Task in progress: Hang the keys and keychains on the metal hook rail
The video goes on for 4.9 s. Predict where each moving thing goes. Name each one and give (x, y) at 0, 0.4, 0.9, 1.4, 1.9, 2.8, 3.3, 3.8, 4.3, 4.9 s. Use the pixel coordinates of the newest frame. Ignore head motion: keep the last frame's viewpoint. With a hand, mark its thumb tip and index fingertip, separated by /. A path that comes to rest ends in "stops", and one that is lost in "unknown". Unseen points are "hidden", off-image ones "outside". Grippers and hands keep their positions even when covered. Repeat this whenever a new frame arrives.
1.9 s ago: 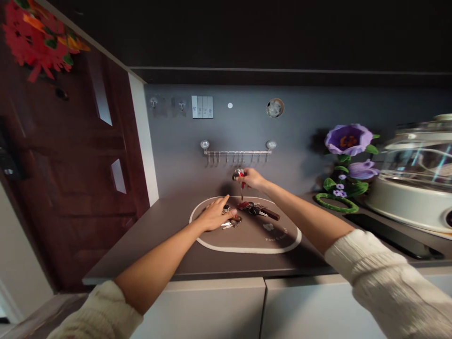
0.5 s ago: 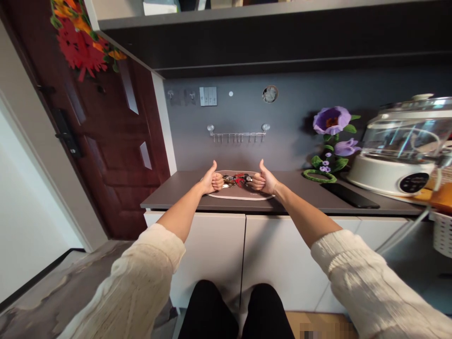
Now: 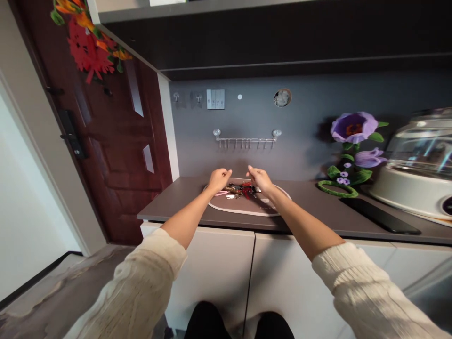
keychain with brown beaded strap: hidden hidden hidden (235, 188) (236, 188) (239, 182) (237, 184) (233, 182) (225, 170) (217, 156)
left hand: (232, 171)/(226, 180) (235, 184)/(235, 187) (237, 192)/(237, 191) (234, 183)/(234, 181) (232, 180)/(233, 178) (236, 182)/(236, 180) (237, 177)/(237, 181) (234, 175)/(235, 178) (220, 161)/(222, 167) (210, 167)/(212, 171)
right hand: (249, 165)/(249, 175) (242, 177)/(241, 179) (243, 181)/(240, 182) (240, 182)/(237, 181) (239, 182)/(237, 181) (244, 171)/(241, 171) (239, 173)/(240, 173) (237, 176)/(239, 178) (230, 161)/(233, 163) (223, 148)/(222, 148)

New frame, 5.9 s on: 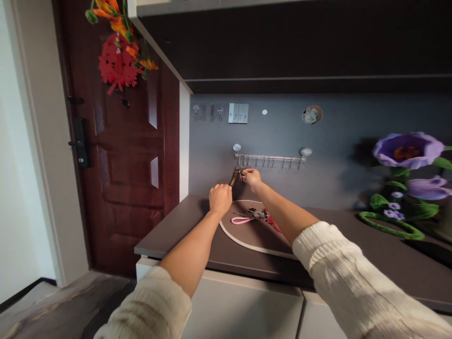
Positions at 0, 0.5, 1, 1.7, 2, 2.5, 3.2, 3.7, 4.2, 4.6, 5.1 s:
keychain with pink loop: (242, 219) (242, 219) (247, 218) (253, 216) (255, 215) (255, 209) (257, 207) (256, 211) (255, 201) (246, 180) (241, 174)
left hand: (230, 187)/(230, 192) (243, 196)/(243, 199) (257, 218)/(256, 218) (254, 212)/(252, 214) (252, 207)/(252, 209) (250, 199)/(251, 202) (252, 197)/(254, 200) (255, 199)/(256, 201) (241, 194)/(242, 197) (236, 194)/(237, 198) (235, 194)/(236, 198)
right hand: (242, 171)/(242, 172) (256, 187)/(255, 186) (267, 208)/(263, 208) (264, 210)/(260, 210) (263, 211)/(260, 210) (261, 208)/(258, 206) (262, 205)/(261, 205) (264, 200)/(264, 201) (261, 185)/(261, 188) (254, 168)/(252, 171) (248, 163)/(246, 165)

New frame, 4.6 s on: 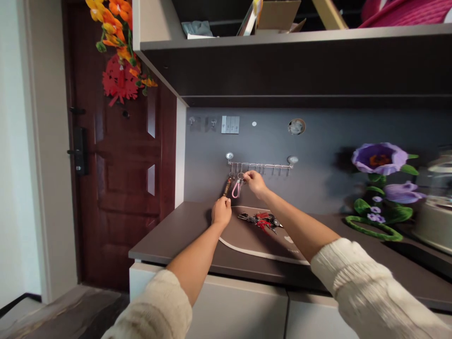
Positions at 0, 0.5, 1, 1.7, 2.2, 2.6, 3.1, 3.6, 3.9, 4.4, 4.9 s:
left hand: (228, 200)/(230, 204) (227, 200)/(229, 204) (227, 200)/(229, 204) (230, 201)/(231, 204) (235, 204)/(236, 207) (241, 209)/(241, 212) (243, 216)/(246, 215) (243, 215)/(245, 217) (244, 212)/(245, 213) (246, 209)/(248, 209) (246, 209)/(248, 208)
right hand: (244, 175)/(244, 177) (240, 170)/(238, 172) (240, 174)/(239, 175) (246, 177)/(242, 176) (256, 188)/(253, 188) (260, 207)/(257, 205) (258, 214)/(255, 215) (257, 215)/(253, 214) (256, 216)/(252, 215) (252, 215)/(250, 213) (251, 211)/(251, 213)

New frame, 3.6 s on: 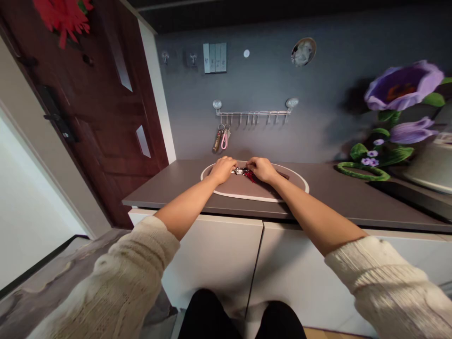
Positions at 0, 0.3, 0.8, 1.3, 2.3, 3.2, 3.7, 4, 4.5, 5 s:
small key ring with dark metal key: (242, 171) (241, 170) (239, 168) (240, 166) (246, 156) (233, 129) (232, 132) stops
left hand: (234, 167)/(236, 169) (235, 164)/(237, 165) (237, 161)/(239, 160) (237, 160)/(239, 160) (232, 158)/(232, 162) (224, 156)/(226, 160) (224, 156)/(226, 161) (224, 157)/(225, 161) (226, 159)/(227, 161) (233, 166)/(235, 167)
right hand: (249, 166)/(245, 166) (248, 166)/(244, 167) (242, 165)/(241, 164) (241, 162)/(242, 164) (248, 150)/(249, 153) (237, 123)/(235, 124) (235, 125)/(233, 128) (237, 128)/(234, 129) (242, 129)/(241, 130) (250, 155)/(248, 157)

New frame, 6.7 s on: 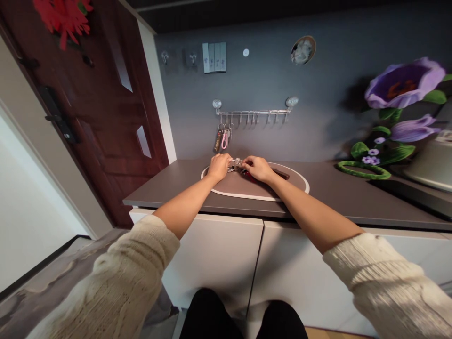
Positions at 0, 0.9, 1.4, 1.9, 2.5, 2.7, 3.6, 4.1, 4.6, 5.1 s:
ring of silver keys: (236, 164) (239, 156) (241, 157) (243, 158) (248, 153) (246, 146) (243, 127) (242, 132) stops
right hand: (243, 165)/(242, 165) (244, 159)/(243, 158) (248, 155)/(247, 157) (250, 152)/(249, 154) (251, 148)/(251, 150) (249, 141)/(249, 144) (248, 122)/(244, 123) (247, 126)/(243, 128) (246, 126)/(244, 127) (248, 135)/(246, 136)

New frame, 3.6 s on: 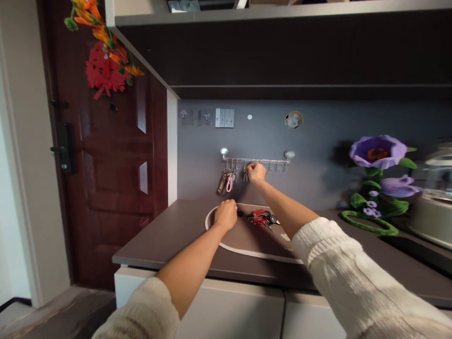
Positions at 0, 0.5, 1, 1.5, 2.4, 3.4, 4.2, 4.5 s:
black-headed key on ring: (241, 213) (241, 213) (241, 213) (241, 213) (241, 213) (240, 209) (242, 203) (243, 202)
right hand: (250, 168)/(246, 169) (249, 172)/(245, 173) (248, 171)/(246, 172) (251, 180)/(249, 181) (248, 208)/(245, 209) (244, 208)/(244, 207) (247, 202)/(245, 204) (248, 200)/(246, 200)

